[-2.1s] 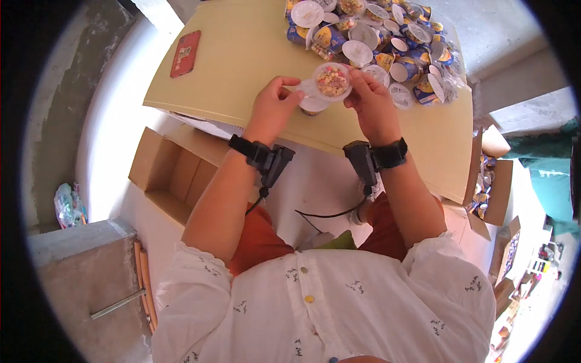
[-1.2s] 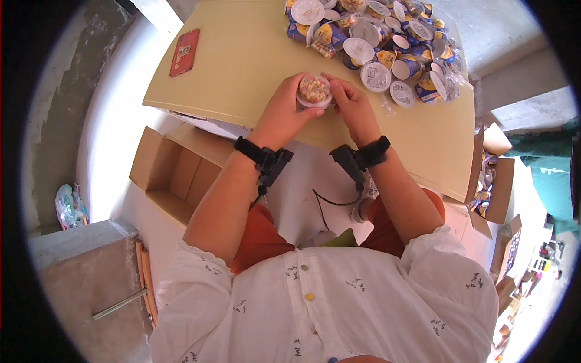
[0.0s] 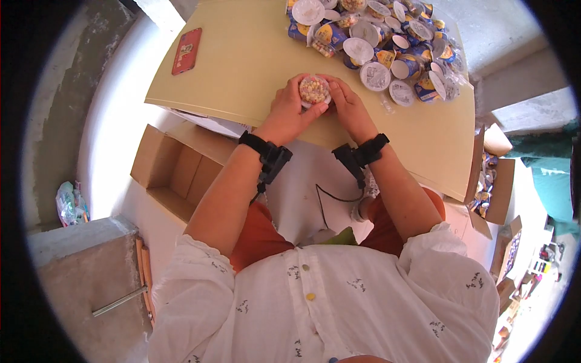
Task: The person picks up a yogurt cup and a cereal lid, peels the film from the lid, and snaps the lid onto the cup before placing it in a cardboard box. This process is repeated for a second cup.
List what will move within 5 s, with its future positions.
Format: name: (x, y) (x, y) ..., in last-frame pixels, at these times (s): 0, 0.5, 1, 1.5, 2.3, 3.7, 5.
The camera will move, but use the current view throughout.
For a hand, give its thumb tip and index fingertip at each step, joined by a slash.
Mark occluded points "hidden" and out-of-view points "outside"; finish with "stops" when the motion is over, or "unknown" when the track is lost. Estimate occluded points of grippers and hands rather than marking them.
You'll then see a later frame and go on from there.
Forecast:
blue yogurt cup with white top: (314, 96) (311, 95) (312, 95) (322, 95) (323, 94) (155, 192) (197, 207)
clear cereal-filled lid: (314, 89) (313, 89) (313, 90) (324, 91) (327, 92) (152, 187) hidden
left hand: (323, 106)/(304, 76) (320, 105)/(301, 74) (318, 107)/(308, 81) (322, 107)/(314, 73) (317, 101)/(318, 75) (132, 205)/(155, 178) (197, 212)/(192, 202)
right hand: (332, 82)/(319, 79) (333, 85)/(321, 81) (335, 84)/(322, 83) (345, 84)/(323, 91) (351, 81)/(325, 83) (151, 164)/(157, 174) (182, 178)/(190, 179)

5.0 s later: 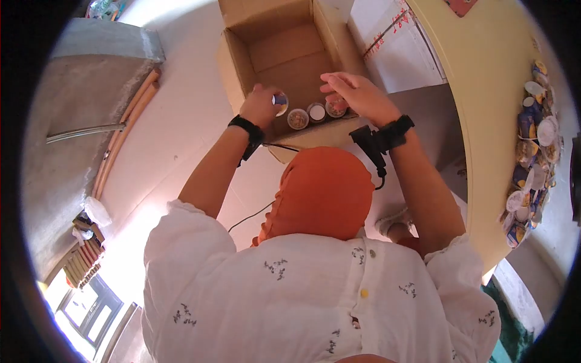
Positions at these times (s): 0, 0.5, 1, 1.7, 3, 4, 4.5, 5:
blue yogurt cup with white top: (279, 103) hidden hidden (280, 127) hidden hidden hidden hidden
blue yogurt cup with white top: (520, 243) (520, 243) (520, 243) (520, 243) (520, 243) (523, 247) (525, 248) (506, 217)
clear cereal-filled lid: (515, 201) (515, 201) (515, 201) (515, 201) (515, 201) (513, 203) (510, 197) (507, 179)
left hand: (276, 109)/(278, 93) (279, 116)/(278, 111) (279, 117)/(279, 115) (280, 122)/(280, 121) (465, 124)/(464, 105) (505, 212)/(514, 211) (505, 202)/(509, 201) (499, 184)/(514, 182)
right hand: (330, 76)/(323, 80) (327, 79)/(321, 81) (328, 69)/(321, 74) (333, 69)/(326, 72) (511, 213)/(504, 196) (519, 248)/(527, 249) (522, 255)/(527, 253) (495, 229)/(505, 226)

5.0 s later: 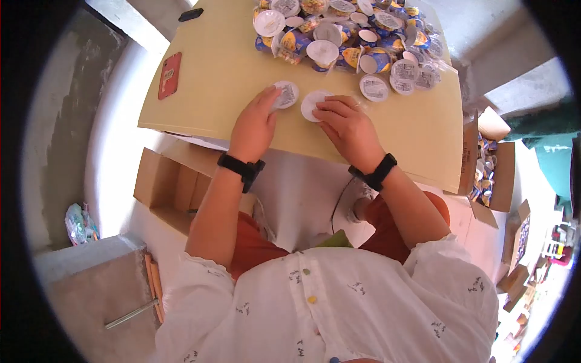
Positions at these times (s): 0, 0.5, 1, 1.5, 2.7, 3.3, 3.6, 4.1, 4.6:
blue yogurt cup with white top: (317, 106) (322, 112) (326, 111) stops
clear cereal-filled lid: (284, 94) (284, 88) (289, 87) (289, 88) (329, 101) (328, 105) stops
left hand: (274, 113)/(278, 91) (280, 101)/(280, 89) (288, 98)/(280, 84) (293, 104)/(289, 85) (315, 106)/(321, 97) (310, 95)/(316, 105) (309, 99)/(313, 110) (307, 101)/(305, 106) (328, 113)/(314, 92)
right hand: (323, 126)/(317, 113) (321, 135)/(328, 121) (330, 130)/(335, 109) (336, 122)/(344, 101) (337, 117)/(333, 88) (340, 100)/(337, 92) (338, 102)/(338, 95) (338, 101)/(339, 98) (339, 103)/(338, 101)

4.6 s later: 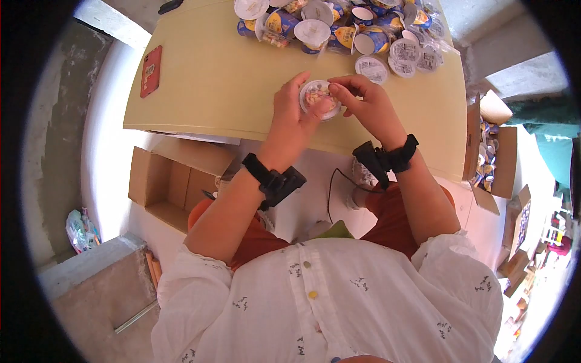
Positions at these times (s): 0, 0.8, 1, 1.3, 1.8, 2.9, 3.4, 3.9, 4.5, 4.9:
blue yogurt cup with white top: (320, 103) (321, 105) (320, 105) (321, 104) (320, 105) (319, 104) (318, 105) (314, 105) (292, 116) (251, 119)
clear cereal-filled lid: (319, 97) (321, 99) (321, 98) (322, 99) (321, 98) (322, 99) (321, 99) (321, 103) (304, 113) (285, 120)
left hand: (321, 100)/(304, 78) (334, 117)/(315, 80) (332, 116)/(314, 80) (334, 117)/(315, 81) (335, 116)/(316, 79) (332, 119)/(310, 81) (334, 122)/(308, 91) (330, 122)/(308, 88) (310, 126)/(303, 86) (265, 126)/(269, 88)
right hand: (332, 90)/(332, 86) (333, 88)/(328, 88) (333, 89)/(328, 92) (340, 91)/(327, 86) (339, 94)/(326, 79) (338, 109)/(326, 82) (339, 108)/(326, 80) (334, 99)/(321, 93) (314, 114)/(305, 95) (293, 119)/(283, 97)

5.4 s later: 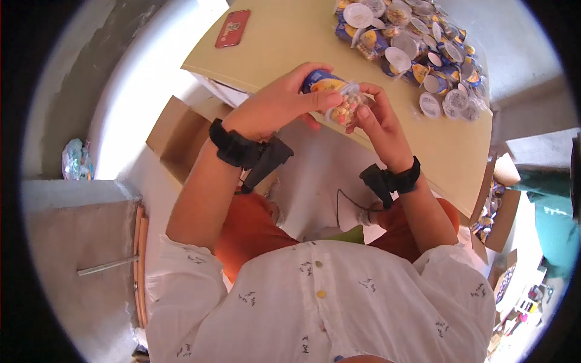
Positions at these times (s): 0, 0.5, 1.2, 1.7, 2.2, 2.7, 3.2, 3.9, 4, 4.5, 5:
blue yogurt cup with white top: (325, 88) (221, 114) (191, 146) (187, 156) (189, 160) (195, 167) (206, 179) (216, 187) (218, 188) (222, 190) hidden
clear cereal-filled lid: (346, 107) (247, 113) (196, 130) (188, 141) (192, 146) (197, 162) (206, 177) (217, 185) (218, 186) (223, 188) hidden
left hand: (338, 91)/(333, 74) (233, 119)/(226, 103) (169, 150)/(185, 147) (176, 163)/(181, 152) (179, 167)/(186, 158) (189, 158)/(198, 165) (203, 175)/(202, 174) (213, 185)/(215, 181) (215, 187)/(216, 183) (220, 190)/(219, 187) (217, 179)/(216, 178)
right hand: (360, 108)/(351, 86) (256, 102)/(246, 94) (197, 123)/(196, 124) (190, 133)/(191, 144) (190, 143)/(194, 142) (197, 169)/(186, 153) (199, 163)/(192, 148) (195, 148)/(195, 141) (196, 146)/(197, 140) (200, 142)/(203, 138) (202, 137)/(203, 132)

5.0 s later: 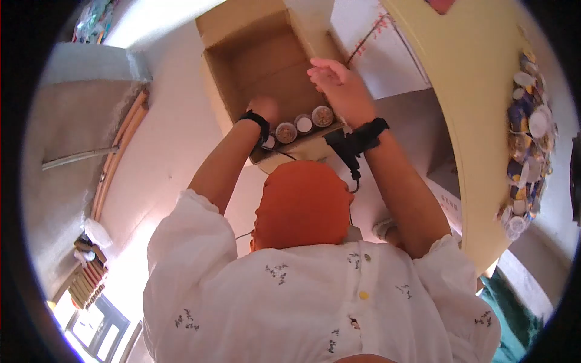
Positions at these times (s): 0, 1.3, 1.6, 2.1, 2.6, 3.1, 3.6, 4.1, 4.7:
blue yogurt cup with white top: hidden (530, 216) (530, 216) (530, 216) (519, 222) (502, 217) (497, 220) stops
clear cereal-filled lid: (506, 216) (506, 216) (506, 216) (503, 218) (501, 221) (499, 224) (498, 217) (499, 223) (501, 230)
left hand: (271, 114)/(268, 111) (511, 200)/(516, 190) (519, 205)/(534, 204) (518, 207)/(537, 201) (511, 221)/(521, 194) (492, 225)/(503, 193) (490, 231)/(499, 195) (491, 228)/(503, 197) (488, 225)/(504, 197)
right hand: (315, 74)/(313, 63) (516, 236)/(522, 231) (514, 242)/(520, 237) (501, 233)/(509, 228) (503, 233)/(511, 228) (499, 232)/(513, 229) (493, 225)/(506, 221) (497, 220)/(497, 220) (497, 238)/(509, 231)

